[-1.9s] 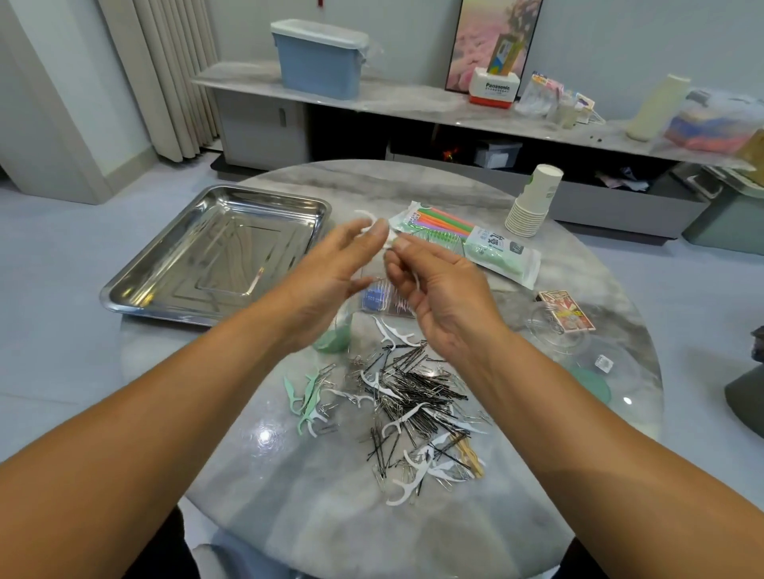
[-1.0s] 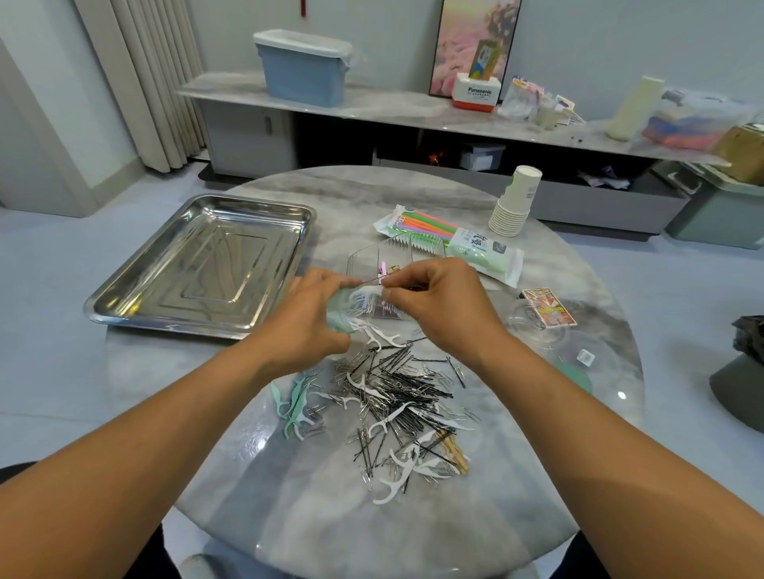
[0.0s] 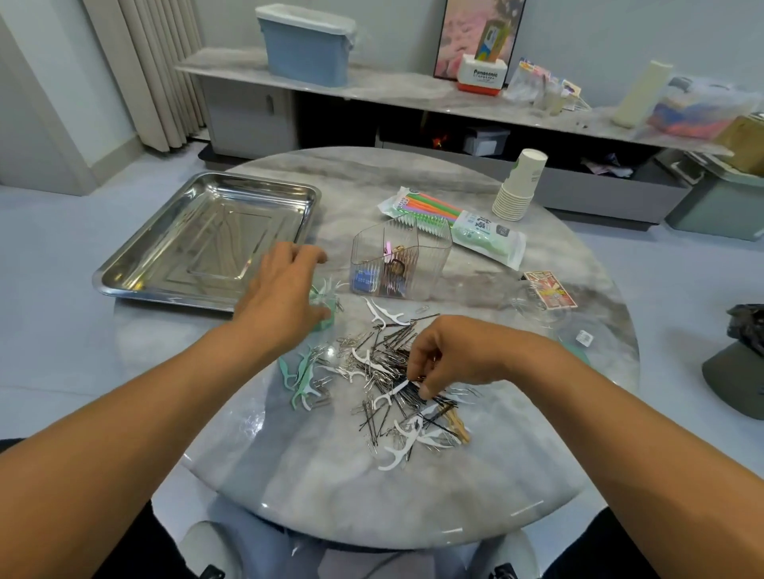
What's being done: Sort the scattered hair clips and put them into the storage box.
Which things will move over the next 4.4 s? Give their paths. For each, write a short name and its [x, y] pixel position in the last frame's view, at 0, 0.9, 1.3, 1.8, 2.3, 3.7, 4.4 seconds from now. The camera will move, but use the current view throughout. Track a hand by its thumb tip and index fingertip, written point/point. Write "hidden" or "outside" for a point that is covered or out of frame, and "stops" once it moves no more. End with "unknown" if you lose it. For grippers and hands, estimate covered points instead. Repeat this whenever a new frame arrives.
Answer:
bunch of white and green floss picks: [298, 377] [314, 371] [326, 346] [387, 375] [394, 390] [409, 337] [401, 338]
left hand: [333, 312]/[324, 255] [311, 385]/[294, 386] [319, 355]/[315, 350] [374, 392]/[379, 378] [409, 430]/[389, 388] [403, 334]/[404, 339] [421, 327]/[425, 348]
right hand: [420, 397]/[410, 379] [424, 413]/[422, 395] [428, 397]/[431, 389] [448, 407]/[423, 390] [448, 398]/[455, 383] [419, 324]/[426, 329] [391, 322]/[393, 332]

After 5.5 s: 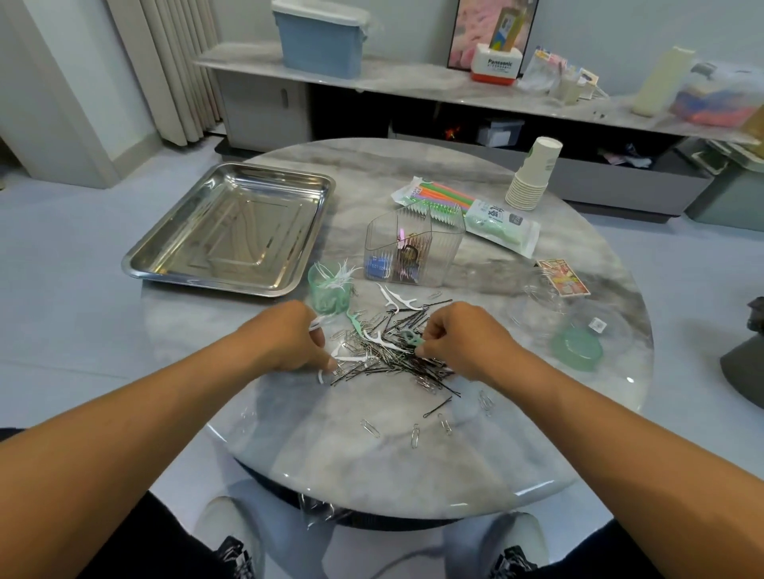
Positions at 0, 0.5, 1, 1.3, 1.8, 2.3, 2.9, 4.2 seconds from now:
bunch of white and green floss picks: [320, 322] [332, 291] [363, 284] [379, 297] [393, 280] [398, 280] [400, 291] [389, 292]
left hand: [335, 368]/[315, 352] [349, 323]/[328, 326] [387, 305]/[372, 305] [386, 314]/[362, 308] [392, 273]/[406, 290] [402, 287]/[411, 295] [413, 304]/[426, 303] [394, 292]/[407, 286]
right hand: [418, 350]/[433, 350] [388, 317]/[397, 313] [398, 285]/[401, 277] [404, 310]/[396, 299] [400, 283]/[396, 288] [401, 286]/[401, 288] [428, 262]/[429, 269] [394, 301]/[401, 306]

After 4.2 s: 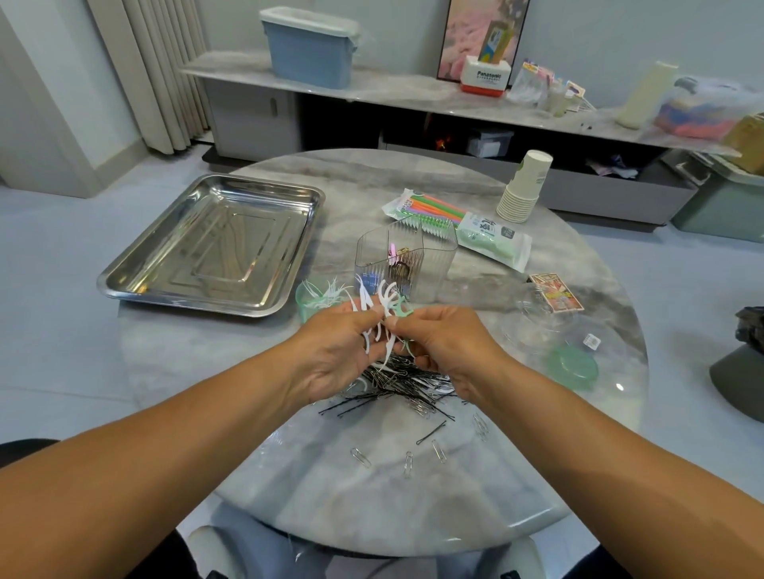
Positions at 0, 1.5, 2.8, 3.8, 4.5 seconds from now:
bunch of white and green floss picks: [380, 313] [390, 338] [384, 324] [390, 310] [381, 306]
left hand: [385, 313]/[399, 307] [421, 352]/[427, 356] [406, 386]/[431, 339] [378, 266]/[403, 301] [369, 288]/[391, 308]
right hand: [385, 323]/[393, 328] [393, 298]/[379, 322] [373, 337]/[389, 339] [397, 292]/[399, 302] [365, 323]/[370, 317]

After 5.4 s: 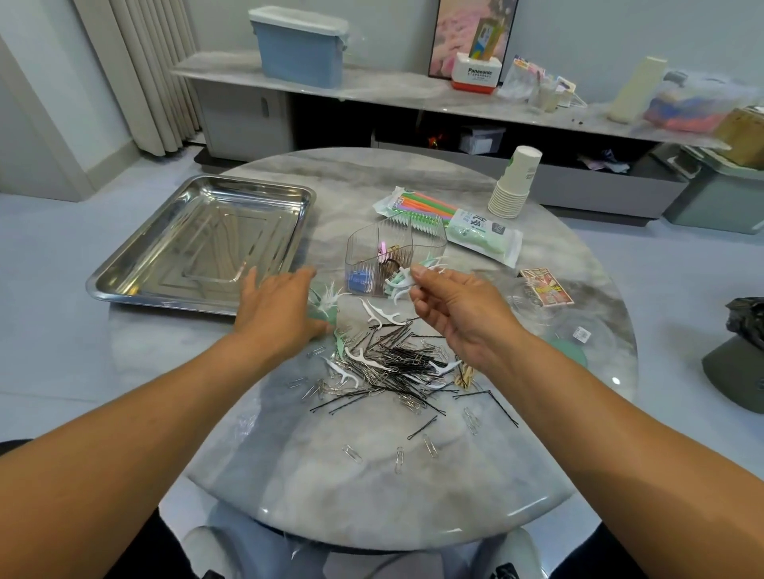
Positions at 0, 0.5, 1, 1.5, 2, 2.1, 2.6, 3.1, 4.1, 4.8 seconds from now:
small green plastic cup: [320, 309] [365, 299] [378, 298] [375, 299] [374, 306] [377, 307] [375, 299] [343, 289] [325, 302] [323, 293]
bunch of white and green floss picks: [406, 279] [393, 276] [389, 281] [382, 285] [383, 288] [384, 296] [379, 287] [348, 282] [329, 287] [323, 281]
white floss pick: [381, 315] [381, 315] [381, 315] [381, 315] [381, 315] [381, 315] [381, 315] [381, 315] [360, 314] [389, 340]
left hand: [342, 325]/[315, 265] [373, 328]/[375, 261] [397, 328]/[382, 257] [393, 323]/[379, 258] [384, 321]/[388, 266] [388, 325]/[392, 269] [395, 328]/[381, 252] [367, 307]/[348, 260] [333, 307]/[319, 276] [349, 348]/[335, 352]
right hand: [410, 271]/[410, 279] [405, 265]/[404, 272] [392, 272]/[400, 290] [393, 274]/[400, 279] [390, 254]/[396, 257] [389, 272]/[393, 267] [392, 264]/[396, 254] [404, 249]/[397, 253] [364, 317]/[377, 313] [405, 337]/[404, 340]

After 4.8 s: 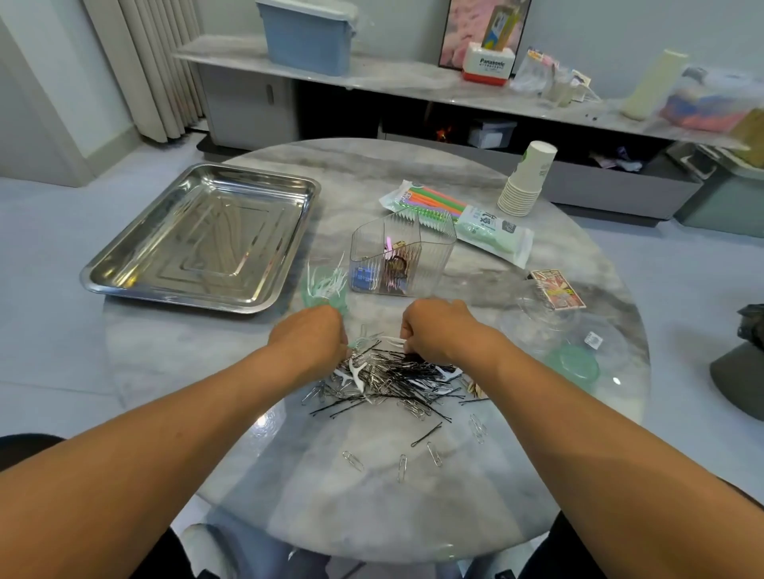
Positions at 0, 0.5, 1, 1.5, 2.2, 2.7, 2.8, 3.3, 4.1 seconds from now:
bunch of mostly white floss picks: hidden [384, 322] [413, 352] [419, 349] [412, 332] [354, 339] [353, 349] [350, 339] [384, 340]
white floss pick: [394, 341] [434, 285] [450, 279] [419, 352] hidden hidden hidden hidden hidden
white floss pick: [448, 374] [448, 374] [448, 374] [448, 374] [448, 374] [448, 374] [448, 374] [457, 372] [388, 334]
left hand: [352, 349]/[337, 353] [392, 328]/[387, 321] [422, 357]/[416, 342] [418, 338]/[441, 351] [398, 300]/[435, 325] [356, 309]/[378, 318] [368, 320]/[378, 324] [365, 321]/[374, 319] [378, 306]/[402, 317]
right hand: [410, 339]/[409, 342] [430, 285]/[430, 275] [450, 279]/[458, 267] [432, 348]/[427, 348] [423, 329]/[419, 321] [484, 378]/[479, 365] [488, 398]/[480, 378] [465, 376]/[468, 370] [395, 336]/[396, 336]

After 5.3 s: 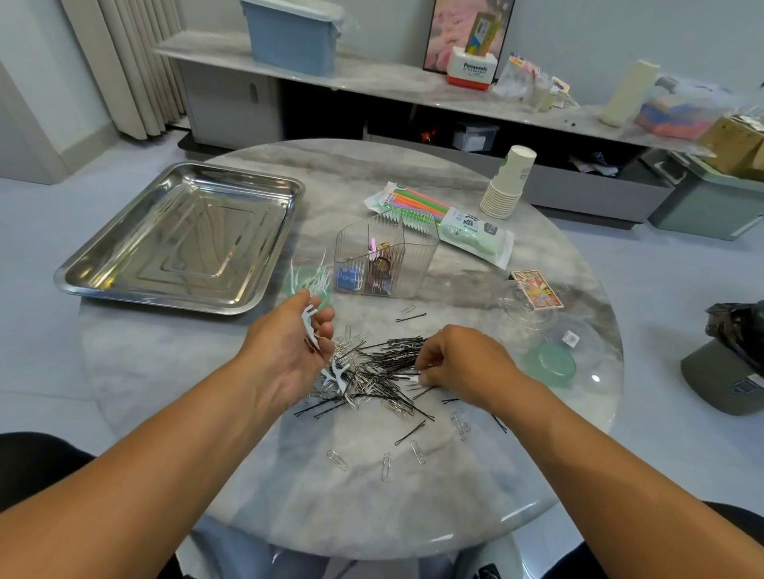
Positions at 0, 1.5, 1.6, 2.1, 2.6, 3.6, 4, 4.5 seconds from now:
bunch of mostly white floss picks: [310, 325] [353, 361] [339, 347] [280, 317] [292, 335] [300, 340] [309, 339] [336, 325]
white floss pick: [409, 377] [354, 365] hidden hidden hidden hidden hidden hidden
white floss pick: [338, 375] hidden hidden [327, 369] [367, 331] hidden hidden hidden
white floss pick: [333, 381] [333, 381] [333, 381] [333, 381] [333, 381] [324, 404] [365, 320] [343, 321]
left hand: [311, 292]/[324, 301] [346, 301]/[381, 336] [334, 300]/[368, 326] [270, 275]/[296, 288] [277, 289]/[310, 310] [297, 302]/[322, 315] [297, 297]/[329, 317] [317, 291]/[359, 303]
right hand: [418, 379]/[418, 369] [362, 303]/[354, 333] [361, 301]/[354, 323] [331, 387]/[358, 381] [365, 350]/[379, 350] [336, 406]/[338, 395] [364, 327]/[365, 329] [363, 316]/[356, 312]

